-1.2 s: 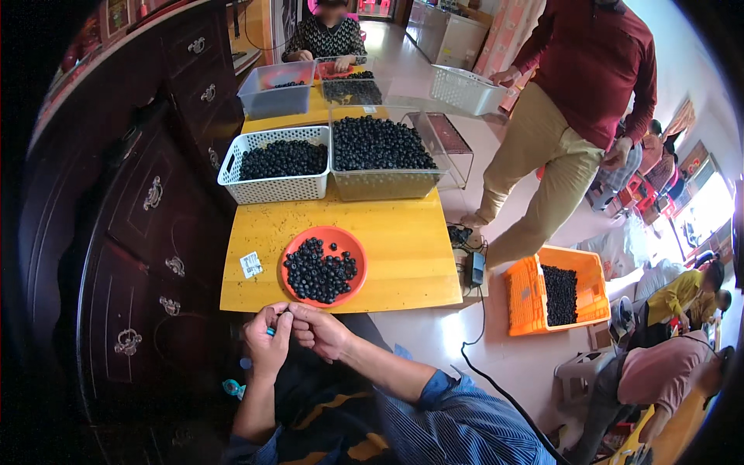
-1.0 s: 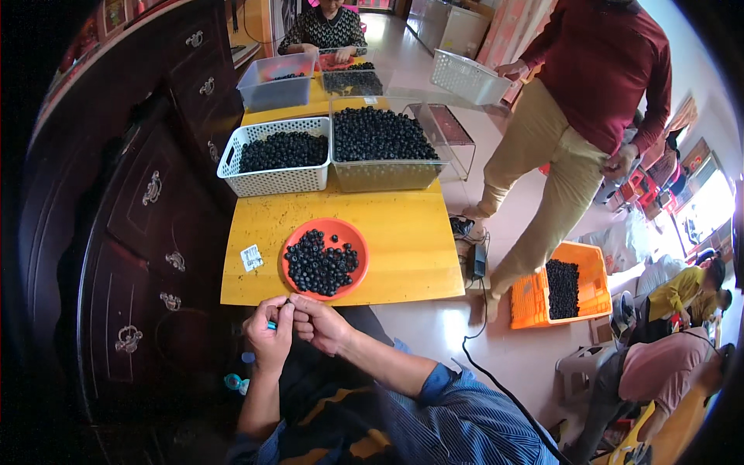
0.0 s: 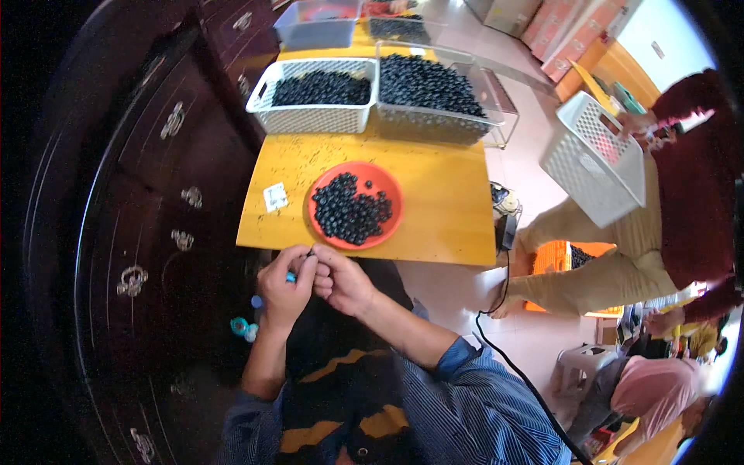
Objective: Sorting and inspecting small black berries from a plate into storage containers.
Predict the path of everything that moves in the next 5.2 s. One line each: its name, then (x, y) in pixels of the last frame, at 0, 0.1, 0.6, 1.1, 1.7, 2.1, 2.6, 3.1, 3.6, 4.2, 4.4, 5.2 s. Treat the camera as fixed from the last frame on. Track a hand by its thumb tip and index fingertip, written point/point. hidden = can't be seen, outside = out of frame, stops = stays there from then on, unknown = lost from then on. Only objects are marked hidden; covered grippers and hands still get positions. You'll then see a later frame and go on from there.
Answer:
small knife with blue handle: (296, 272) (296, 273) (292, 267) (303, 261) (312, 265) (305, 255) (306, 253) (303, 249) (295, 246) (286, 255) (295, 256) (289, 285)
small black berry: (310, 253) (310, 256) (319, 250) (320, 258) (326, 264) (319, 258) (324, 251) (317, 247) (307, 243) hidden hidden hidden
left hand: (310, 259)/(305, 250) (313, 261)/(306, 252) (316, 260)/(299, 258) (324, 265)/(303, 260) (326, 268)/(310, 262) (324, 262)/(308, 252) (321, 254)/(305, 253) (317, 250)/(301, 250) (309, 243)/(293, 245) (301, 255)/(290, 260) (316, 259)/(301, 256) (308, 274)/(298, 260)
right hand: (318, 246)/(317, 257) (319, 248)/(318, 258) (326, 242)/(321, 254) (326, 245)/(322, 255) (324, 250)/(324, 256) (326, 244)/(326, 257) (322, 242)/(321, 247) (318, 237)/(315, 244) (305, 234)/(306, 241) (332, 120)/(317, 122) (335, 176)/(320, 177) (311, 253)/(297, 260)

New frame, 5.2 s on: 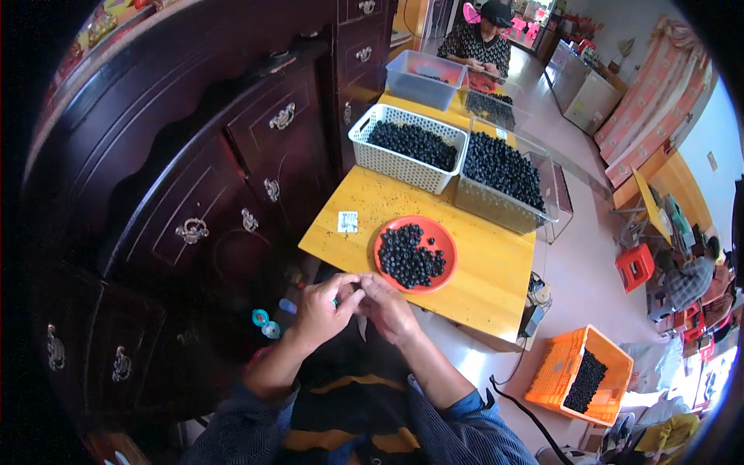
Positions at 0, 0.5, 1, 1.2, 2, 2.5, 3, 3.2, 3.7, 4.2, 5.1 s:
small knife with blue handle: (341, 298) (327, 291) (308, 280) (318, 285) (353, 293) (365, 282) (366, 281) (365, 278) (364, 276) (340, 283) (359, 232)
small black berry: hidden (344, 284) (327, 271) (338, 276) (366, 282) (385, 286) (379, 285) (378, 281) (377, 278) hidden hidden
left hand: (361, 294)/(357, 281) (348, 290)/(347, 279) (330, 276)/(329, 263) (339, 281)/(339, 267) (378, 288)/(377, 279) (390, 299)/(374, 283) (386, 292)/(364, 284) (383, 288)/(362, 282) (378, 284)/(365, 279) (344, 293)/(341, 271) (352, 249)/(357, 216)
right hand: (369, 279)/(353, 281) (358, 279)/(347, 289) (338, 263)/(323, 274) (347, 267)/(334, 275) (383, 278)/(377, 288) (396, 277)/(381, 284) (388, 276)/(376, 283) (386, 274)/(377, 282) (382, 267)/(376, 279) (435, 149)/(437, 148) (419, 360)/(386, 349)

